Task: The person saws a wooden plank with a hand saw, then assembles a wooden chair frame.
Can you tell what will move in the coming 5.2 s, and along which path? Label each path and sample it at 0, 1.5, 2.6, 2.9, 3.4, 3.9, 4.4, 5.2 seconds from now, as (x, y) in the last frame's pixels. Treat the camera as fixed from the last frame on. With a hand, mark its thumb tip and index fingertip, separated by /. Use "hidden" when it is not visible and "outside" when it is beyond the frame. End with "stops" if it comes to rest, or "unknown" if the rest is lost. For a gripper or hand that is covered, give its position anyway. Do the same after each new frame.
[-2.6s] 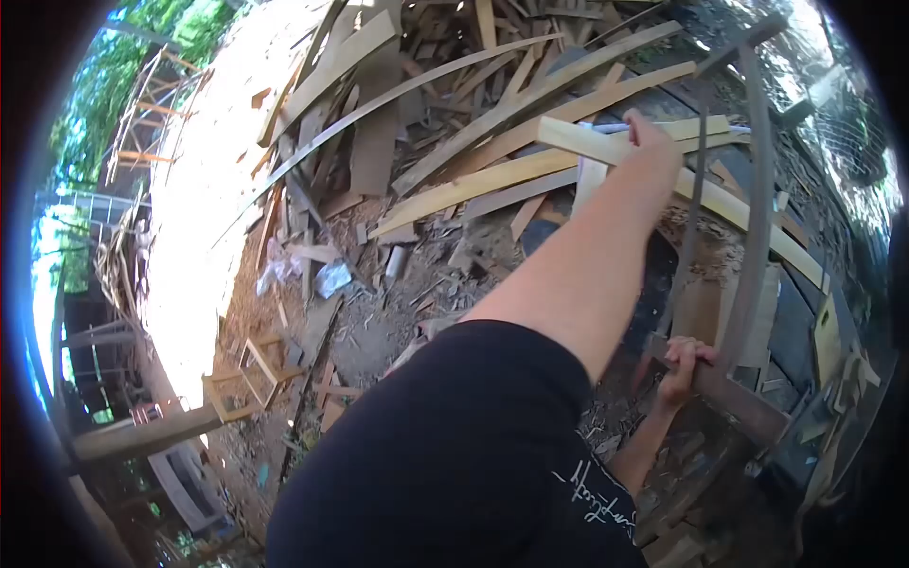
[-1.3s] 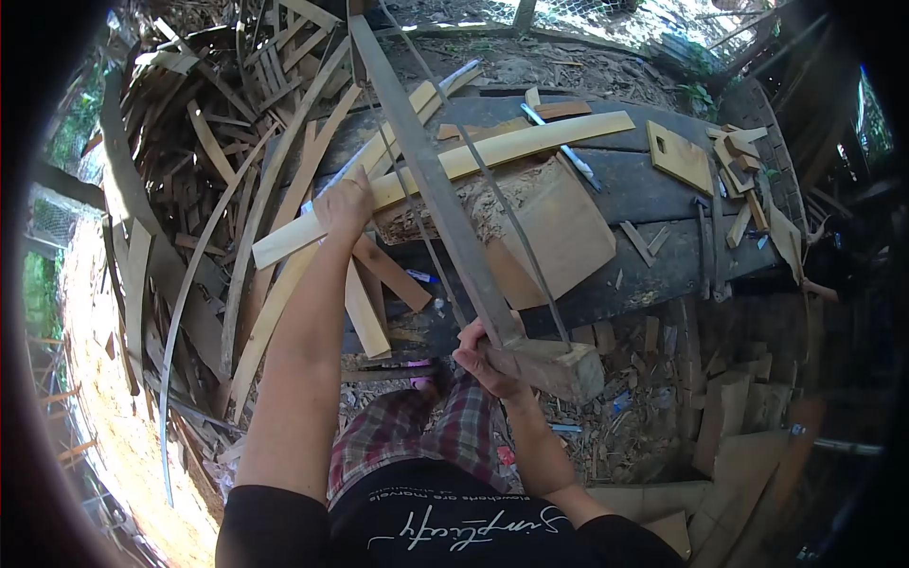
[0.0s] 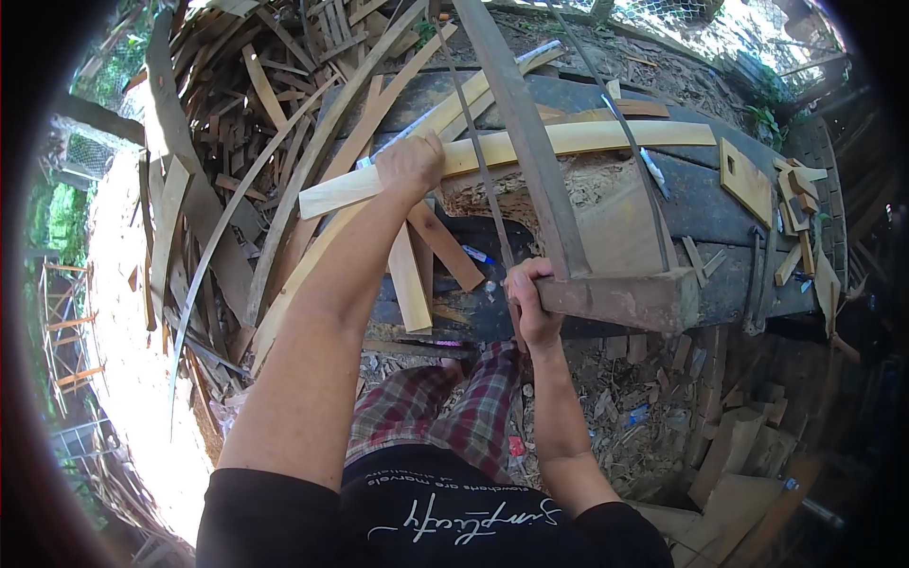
wooden frame saw: (531, 149) (513, 167) (533, 144) (535, 144) (522, 154) (529, 161) (534, 158) (501, 132)
long pale wooden plank: (500, 148) (540, 144) (508, 144) (506, 146) (499, 147) stops
left hand: (433, 131)/(422, 157) (460, 141)/(451, 135) (472, 167)/(460, 137) stops
right hand: (517, 275)/(521, 284) (516, 313)/(517, 318) (515, 302)/(520, 309) (519, 295)/(524, 304) (509, 314)/(514, 321) (516, 314)/(518, 325) (525, 337)/(528, 336) (498, 269)/(503, 278)

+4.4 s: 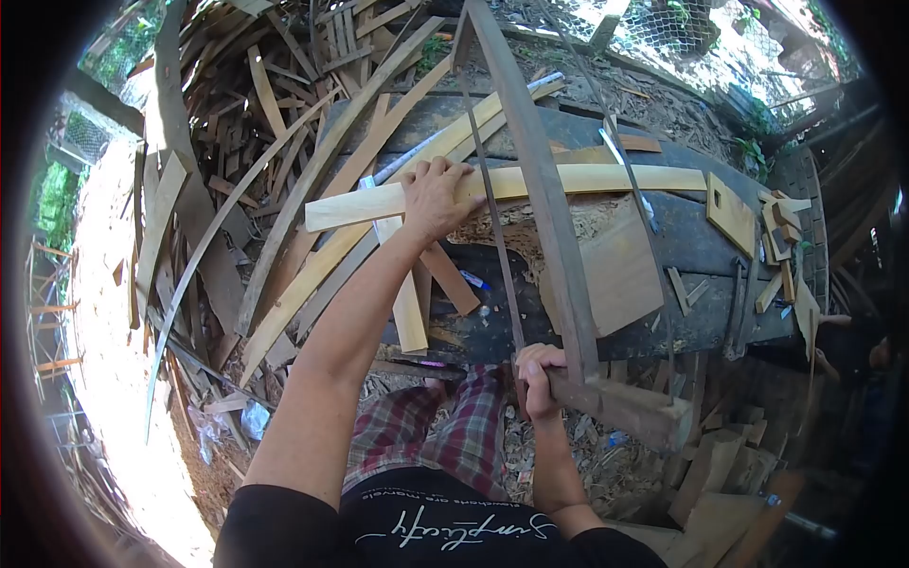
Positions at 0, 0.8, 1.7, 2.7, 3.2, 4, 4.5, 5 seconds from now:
wooden frame saw: (547, 196) (517, 168) (501, 151) (507, 166) (518, 177) (521, 217) (525, 203) (488, 193)
long pale wooden plank: (503, 182) (503, 183) (492, 186) (493, 203) (495, 196) (490, 179) (509, 178) (537, 176)
left hand: (480, 201)/(468, 171) (478, 202)/(468, 172) (476, 201)/(465, 170) (477, 219)/(471, 186) (478, 212)/(468, 182) (453, 161)/(437, 171) (464, 166)/(452, 163) (470, 179)/(460, 170)
right hand: (530, 362)/(533, 361) (506, 298)/(511, 306) (490, 264)/(494, 267) (491, 294)/(497, 299) (505, 312)/(506, 316) (532, 375)/(537, 377) (533, 378)/(536, 378) (532, 389)/(539, 376)

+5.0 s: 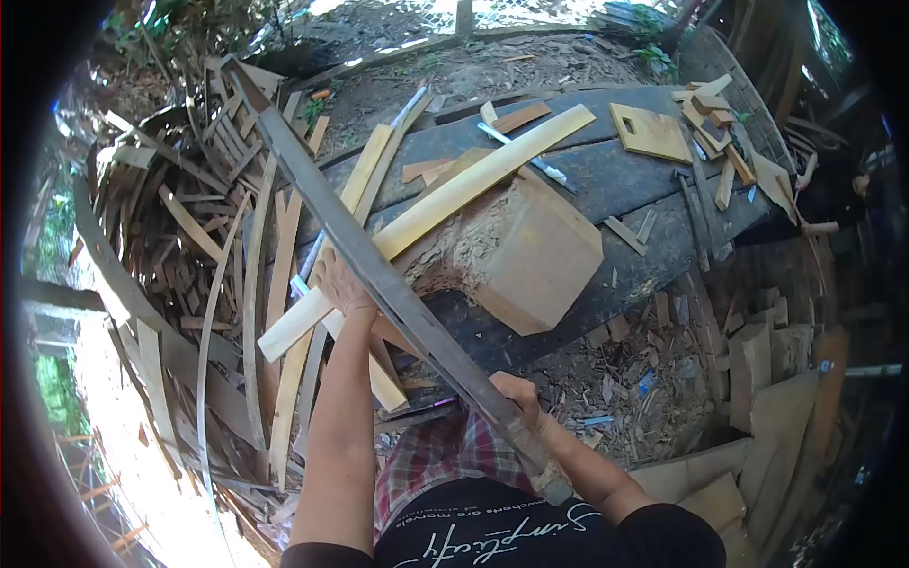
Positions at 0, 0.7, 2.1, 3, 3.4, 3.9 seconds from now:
wooden frame saw: (372, 267) (393, 281) (393, 244) (387, 257) stops
long pale wooden plank: (420, 217) (452, 198) (388, 249) stops
left hand: (363, 252)/(353, 247) (354, 252)/(350, 254) (347, 239)/(351, 246) stops
right hand: (485, 412)/(487, 399) (482, 418)/(486, 399) (428, 371)/(434, 372) (427, 396)/(433, 399) (436, 413)/(440, 412) (427, 415)/(434, 417)

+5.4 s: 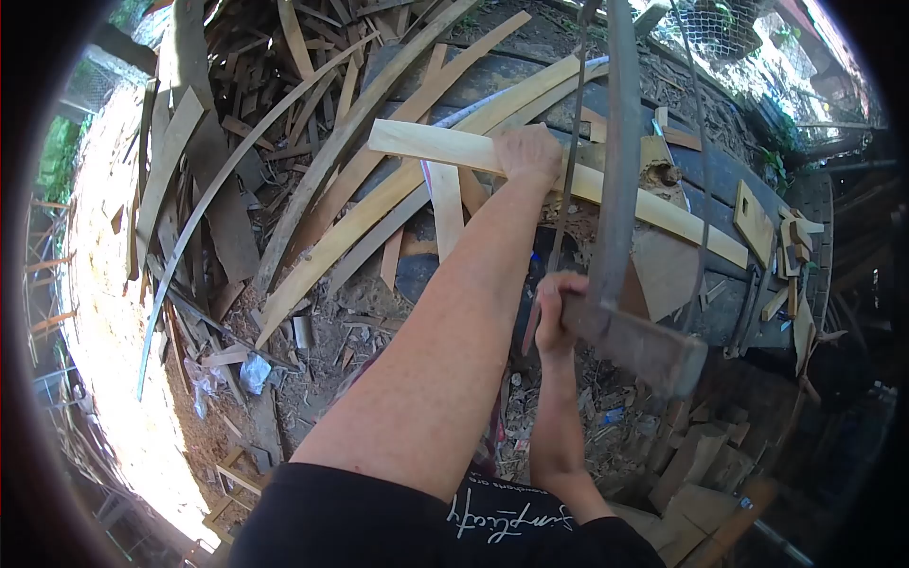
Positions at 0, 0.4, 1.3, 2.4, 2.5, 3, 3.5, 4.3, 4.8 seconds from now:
wooden frame saw: (621, 168) (633, 184) (627, 209) (631, 164) (646, 205) (648, 213) (633, 217) (615, 135) (620, 133)
long pale wooden plank: (571, 176) (567, 172) (572, 169) (577, 167) stops
left hand: (543, 135)/(541, 145) (546, 132)/(543, 150) (544, 135)/(541, 140) (545, 114)/(536, 128) (549, 117)/(541, 133) (543, 126)/(539, 135) (548, 124)/(536, 133) (544, 133)/(538, 139) (551, 131)/(540, 139)
right hand: (546, 285)/(550, 289) (559, 315)/(565, 320) (553, 359)/(555, 364) (548, 306)/(555, 307) (558, 370)/(562, 372) (569, 387)/(585, 384) (570, 386)/(576, 387) (565, 233)/(568, 242) (566, 225)/(569, 234)

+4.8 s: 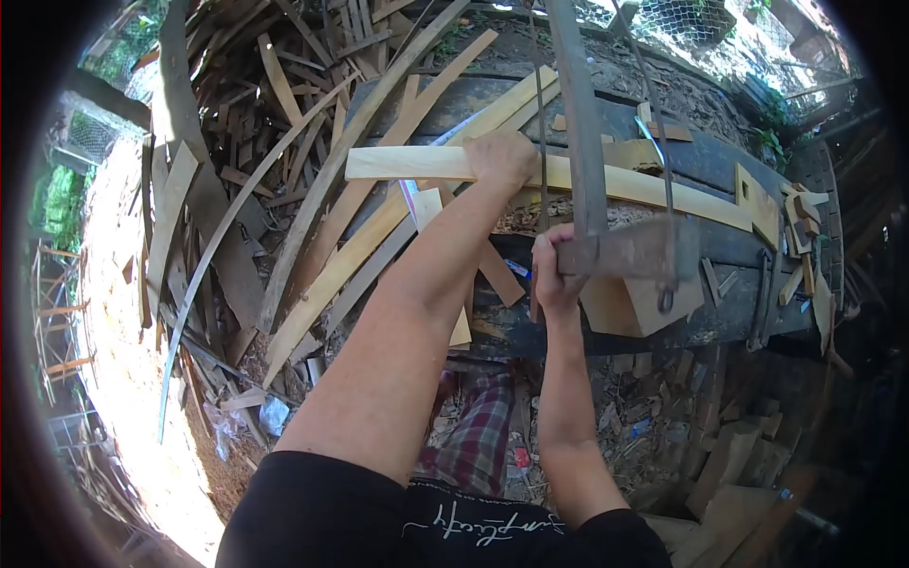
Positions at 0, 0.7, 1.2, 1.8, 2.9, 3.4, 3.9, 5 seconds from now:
wooden frame saw: (584, 131) (583, 144) (578, 175) (587, 174) (584, 139) (560, 115) (567, 128) (566, 127)
long pale wooden plank: (551, 170) (558, 172) (561, 162) (566, 152) (544, 158) (542, 162) stops
left hand: (520, 144)/(513, 154) (514, 138)/(513, 147) (520, 137)/(517, 142) (532, 125)/(521, 125) (524, 135)/(516, 134) (518, 146)/(512, 141) stops
right hand: (543, 238)/(547, 246) (536, 274)/(545, 277) (550, 321)/(558, 327) (560, 335)/(566, 337) (551, 252)/(558, 254) (535, 226)/(541, 224) (537, 230)/(544, 226) (536, 245)/(547, 246)

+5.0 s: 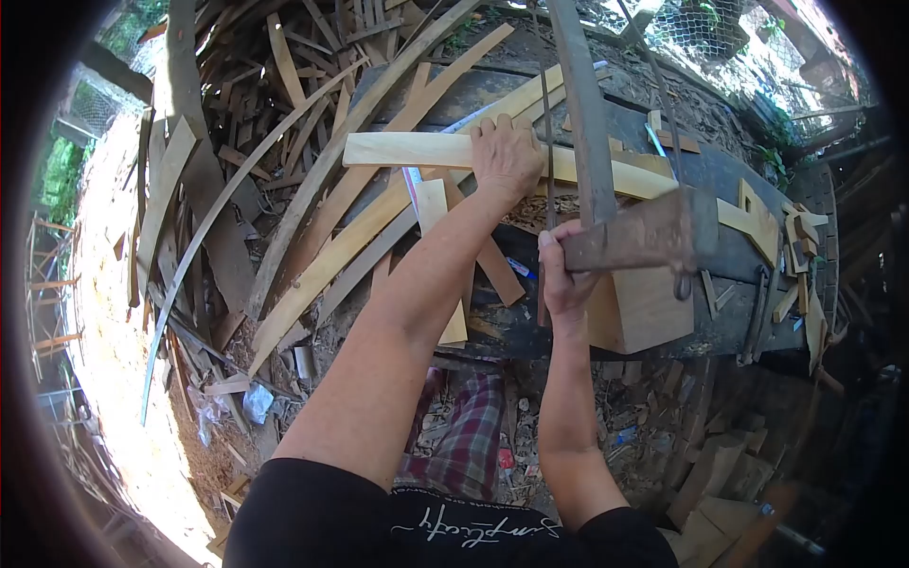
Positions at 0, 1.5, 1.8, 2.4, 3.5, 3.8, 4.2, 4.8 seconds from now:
wooden frame saw: (588, 125) (625, 194) (622, 204) (616, 213) (580, 144) (595, 170) (592, 162) (605, 172)
right hand: (547, 245)/(559, 247) (553, 385)/(571, 380) (558, 383)/(571, 383) (553, 395)/(568, 394) (545, 270)/(547, 279) (537, 332)/(545, 337) (532, 327)/(543, 327) (529, 348)/(538, 352)

